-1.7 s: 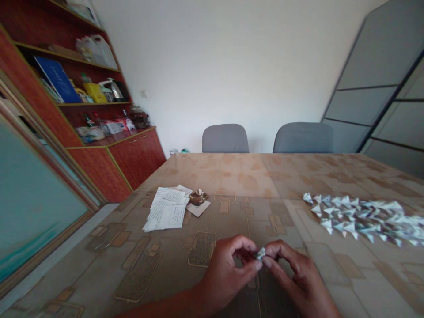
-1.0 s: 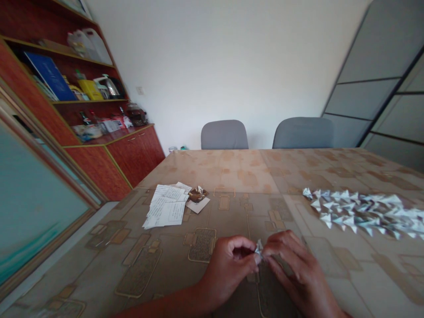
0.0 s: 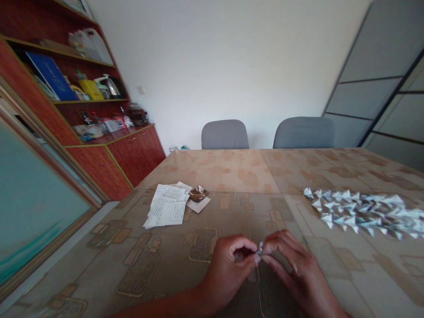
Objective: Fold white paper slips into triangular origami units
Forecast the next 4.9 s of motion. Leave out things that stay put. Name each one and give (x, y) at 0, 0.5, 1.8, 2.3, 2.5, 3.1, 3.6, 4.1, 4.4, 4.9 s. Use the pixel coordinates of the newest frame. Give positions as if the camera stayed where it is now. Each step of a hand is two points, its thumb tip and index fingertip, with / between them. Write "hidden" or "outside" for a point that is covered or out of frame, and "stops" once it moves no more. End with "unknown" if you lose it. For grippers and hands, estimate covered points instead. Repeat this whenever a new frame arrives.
right hand: (265, 255)/(265, 261) (273, 258)/(262, 255) (268, 263)/(260, 258) (267, 261)/(260, 259) (266, 259)/(260, 258) (268, 258)/(264, 266) (269, 260)/(265, 263) (270, 256)/(265, 247) (272, 251)/(271, 258) (272, 253)/(269, 260)

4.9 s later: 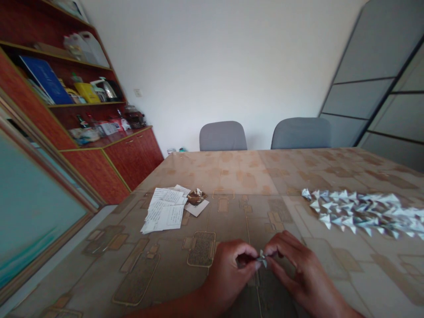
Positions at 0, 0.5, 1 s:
left hand: (256, 262)/(259, 264) (248, 248)/(254, 252) (249, 251)/(256, 255)

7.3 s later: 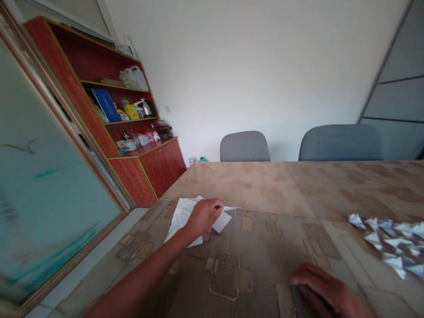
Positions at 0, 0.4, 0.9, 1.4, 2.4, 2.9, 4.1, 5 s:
paper slip with brown picture and white back: (227, 208) (288, 282) (292, 311) (291, 297) (287, 294) (291, 295) (295, 293) (293, 290)
left hand: (221, 209)/(225, 211) (273, 262)/(273, 254) outside/(290, 316) (285, 314)/(275, 304) outside outside outside outside/(301, 306)
right hand: (302, 286)/(294, 292) (321, 286)/(304, 253) outside (295, 290)/(309, 310) (293, 286)/(306, 301) (297, 287)/(311, 305) (321, 270)/(325, 285) (307, 291)/(318, 307)

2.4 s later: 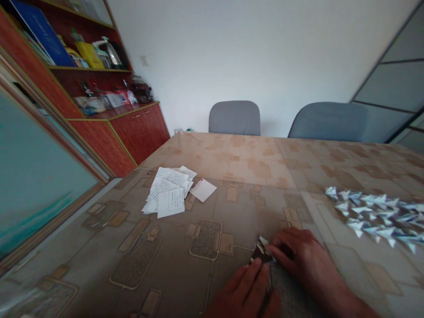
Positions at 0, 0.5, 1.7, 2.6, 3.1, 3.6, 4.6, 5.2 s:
left hand: (276, 305)/(274, 291) (276, 305)/(274, 290) (275, 298)/(277, 288) (274, 291)/(272, 261) (277, 307)/(274, 267) (256, 307)/(263, 273) (247, 274)/(245, 269) (261, 291)/(261, 280)
right hand: (267, 246)/(276, 256) (271, 247)/(280, 259) (295, 234)/(295, 244) (279, 249)/(286, 260) (275, 251)/(283, 258) (278, 253)/(286, 260) (270, 256)/(275, 266) (271, 248)/(275, 258)

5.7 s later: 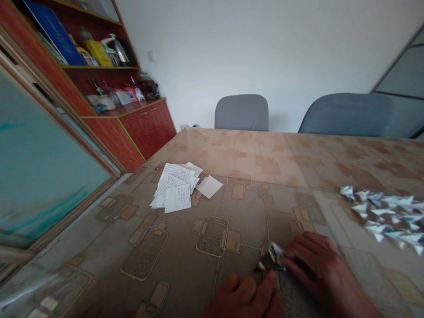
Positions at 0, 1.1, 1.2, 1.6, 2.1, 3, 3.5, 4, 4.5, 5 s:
paper slip with brown picture and white back: (271, 258) (274, 243) (275, 244) (273, 241) (273, 240) (271, 240) (279, 243) stops
left hand: (277, 310)/(277, 295) (258, 250)/(257, 246) (260, 251)/(258, 248) (260, 244)/(255, 243) (259, 242)/(253, 242) (276, 305)/(273, 255) (277, 290)/(279, 248) (274, 288)/(283, 252) (273, 289)/(282, 253) (269, 289)/(276, 251)
right hand: (283, 258)/(288, 267) (284, 261)/(289, 273) (285, 261)/(290, 271) (279, 242)/(288, 251) (281, 243)/(291, 252) (281, 242)/(291, 252) (311, 237)/(308, 242) (304, 268)/(294, 267) (325, 279)/(308, 272) (306, 271)/(291, 266)

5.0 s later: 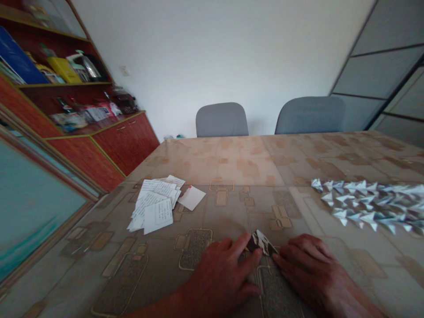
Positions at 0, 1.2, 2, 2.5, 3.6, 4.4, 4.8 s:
paper slip with brown picture and white back: (262, 244) (255, 244) (261, 265) (249, 241) (259, 245) stops
left hand: (257, 295)/(260, 253) (246, 250)/(246, 247) (255, 249)/(256, 262) (238, 231)/(235, 242) (257, 262)/(252, 263) (245, 272)/(250, 266) (250, 295)/(251, 266)
right hand: (286, 268)/(275, 265) (264, 245)/(265, 252) (262, 248)/(265, 262) (288, 230)/(296, 241) (268, 256)/(271, 267) (286, 247)/(285, 249) (269, 249)/(269, 247)

